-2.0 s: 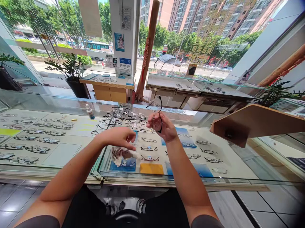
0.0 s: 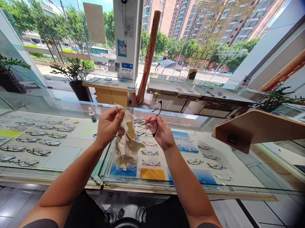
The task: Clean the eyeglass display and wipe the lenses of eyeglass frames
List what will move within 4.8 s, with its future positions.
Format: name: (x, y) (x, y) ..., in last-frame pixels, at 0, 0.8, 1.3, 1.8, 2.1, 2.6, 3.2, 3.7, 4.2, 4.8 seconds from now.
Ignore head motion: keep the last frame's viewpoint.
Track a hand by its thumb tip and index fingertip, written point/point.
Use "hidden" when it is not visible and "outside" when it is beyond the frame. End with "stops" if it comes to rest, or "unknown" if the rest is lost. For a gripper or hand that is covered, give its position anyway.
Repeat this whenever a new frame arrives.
beige cleaning cloth: (127, 141) (134, 139) (144, 137) (146, 131) (144, 130) (141, 130) (140, 128) (141, 129) (140, 131) (140, 126)
black half-rim eyeglasses: (156, 118) (148, 121) (153, 119) (152, 118) (151, 120) (148, 120) (147, 119) (148, 121) (147, 120) (152, 120)
left hand: (126, 111)/(124, 117) (136, 119)/(133, 124) (148, 126)/(141, 128) (148, 132)/(150, 123) (148, 130)/(148, 125) (141, 121)/(141, 127) (147, 126)/(144, 123) (143, 124)/(146, 125) (146, 126)/(144, 123) (136, 114)/(134, 124)
right hand: (157, 118)/(152, 122) (146, 121)/(141, 122) (147, 123)/(143, 122) (150, 119)/(144, 121) (149, 120)/(143, 123) (143, 122)/(138, 124) (147, 121)/(139, 120) (147, 121)/(142, 124) (145, 123)/(143, 124) (152, 118)/(151, 120)

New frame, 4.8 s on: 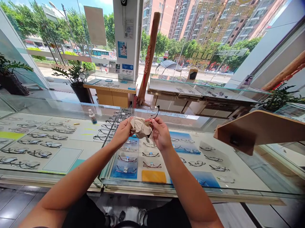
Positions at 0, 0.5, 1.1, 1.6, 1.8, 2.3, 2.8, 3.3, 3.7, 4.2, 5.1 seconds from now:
beige cleaning cloth: (140, 128) (136, 124) (136, 129) (138, 134) (138, 134) (136, 135) (135, 134) (135, 135) (138, 134) (135, 135) (140, 136)
black half-rim eyeglasses: (152, 122) (143, 127) (143, 131) (144, 128) (143, 130) (145, 129) (143, 131) (141, 131) (145, 129) (143, 130) (147, 121)
left hand: (136, 116)/(134, 126) (142, 123)/(137, 125) (143, 127)/(136, 128) (140, 128)/(137, 127) (141, 129)/(137, 126) (139, 125)/(137, 128) (137, 120)/(133, 129) (139, 122)/(136, 127) (140, 127)/(139, 124) (137, 117)/(135, 127) (149, 132)/(146, 132)
right hand: (152, 120)/(151, 122) (141, 127)/(141, 131) (141, 134)/(139, 134) (142, 130)/(142, 133) (140, 131)/(141, 136) (143, 130)/(142, 135) (140, 132)/(139, 136) (138, 133)/(137, 136) (143, 129)/(143, 133) (140, 131)/(139, 135) (148, 122)/(146, 124)

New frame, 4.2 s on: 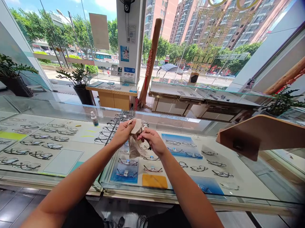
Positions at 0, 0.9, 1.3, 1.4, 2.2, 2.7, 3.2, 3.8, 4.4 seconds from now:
beige cleaning cloth: (136, 138) (141, 139) (139, 140) (137, 140) (135, 134) (117, 136) (59, 152) stops
black half-rim eyeglasses: (144, 134) (148, 125) (147, 126) (146, 126) (142, 134) (157, 122) (158, 123) (144, 107) (145, 93)
left hand: (139, 120)/(136, 130) (150, 135)/(148, 135) (145, 128)/(146, 132) (145, 127)/(145, 133) (142, 125)/(137, 130) (122, 111)/(116, 125) (85, 127)/(75, 131) (139, 117)/(140, 98) (141, 106)/(131, 80)
right hand: (141, 134)/(140, 138) (149, 126)/(147, 127) (145, 128)/(142, 127) (146, 127)/(144, 128) (139, 136)/(138, 137) (158, 123)/(157, 127) (159, 124)/(158, 127) (143, 108)/(149, 112) (152, 111)/(162, 88)

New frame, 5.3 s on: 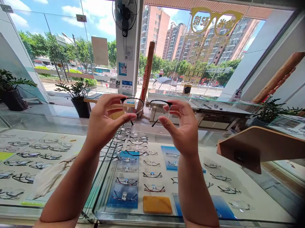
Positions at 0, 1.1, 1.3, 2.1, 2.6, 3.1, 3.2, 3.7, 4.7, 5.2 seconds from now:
black half-rim eyeglasses: (146, 107) (146, 103) (145, 102) (143, 103) (144, 104) (145, 102) (145, 103) (144, 104) (142, 102) (141, 102)
left hand: (138, 114)/(127, 99) (139, 111)/(123, 96) (136, 110)/(122, 97) (133, 109)/(122, 98) (140, 113)/(122, 101) (136, 112)/(121, 100) (135, 112)/(121, 100) (133, 111)/(121, 100) (133, 111)/(118, 96) (137, 110)/(120, 93)
right hand: (158, 116)/(167, 103) (160, 111)/(167, 100) (161, 111)/(168, 100) (157, 111)/(163, 101) (163, 113)/(165, 101) (162, 113)/(167, 102) (161, 113)/(167, 101) (158, 113)/(165, 103) (158, 114)/(164, 101) (154, 115)/(160, 100)

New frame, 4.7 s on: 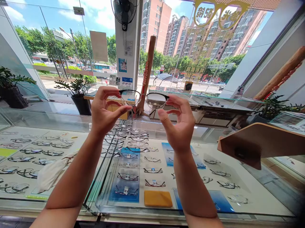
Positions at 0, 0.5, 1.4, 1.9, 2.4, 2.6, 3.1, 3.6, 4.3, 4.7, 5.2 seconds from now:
black half-rim eyeglasses: (143, 98) (142, 98) (146, 105) (146, 104) (150, 104) (149, 104) (145, 103) (147, 110) (149, 107) (146, 106) (141, 140)
left hand: (134, 107)/(118, 92) (139, 106)/(120, 89) (143, 113)/(120, 99) (143, 111)/(125, 95) (147, 111)/(128, 97) (146, 110)/(127, 95) (141, 108)/(126, 90) (143, 120)/(134, 93) (146, 112)/(139, 106) (149, 110)/(144, 112) (136, 138)/(136, 139)
right hand: (161, 110)/(166, 97) (156, 111)/(163, 95) (171, 104)/(167, 98) (172, 103)/(170, 103) (174, 103)/(170, 102) (172, 103)/(169, 102) (167, 104)/(165, 104) (157, 110)/(155, 110) (154, 110)/(153, 112) (148, 117)/(143, 113) (169, 121)/(167, 128)

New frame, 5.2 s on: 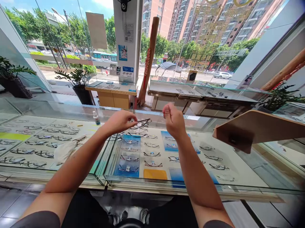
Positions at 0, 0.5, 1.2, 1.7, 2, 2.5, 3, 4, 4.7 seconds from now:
black half-rim eyeglasses: (140, 123) (140, 139) (140, 140) (139, 137) (138, 139) (138, 141) (135, 141) stops
dark thin-framed eyeglasses: (137, 134) hidden hidden hidden hidden hidden hidden (143, 104) (141, 101)
left hand: (136, 123)/(136, 124) (137, 139)/(137, 139) (137, 139)/(137, 140) (136, 137)/(136, 137) (136, 139)/(136, 139) (137, 140)/(136, 139) (136, 134)/(137, 134) (145, 101)/(140, 105) (140, 105)/(137, 107)
right hand: (165, 106)/(164, 113) (156, 120)/(163, 129) (153, 122)/(163, 130) (155, 121)/(163, 130) (154, 121)/(162, 130) (154, 122)/(162, 130) (157, 120)/(165, 129) (142, 102)/(146, 109) (150, 100)/(151, 106)

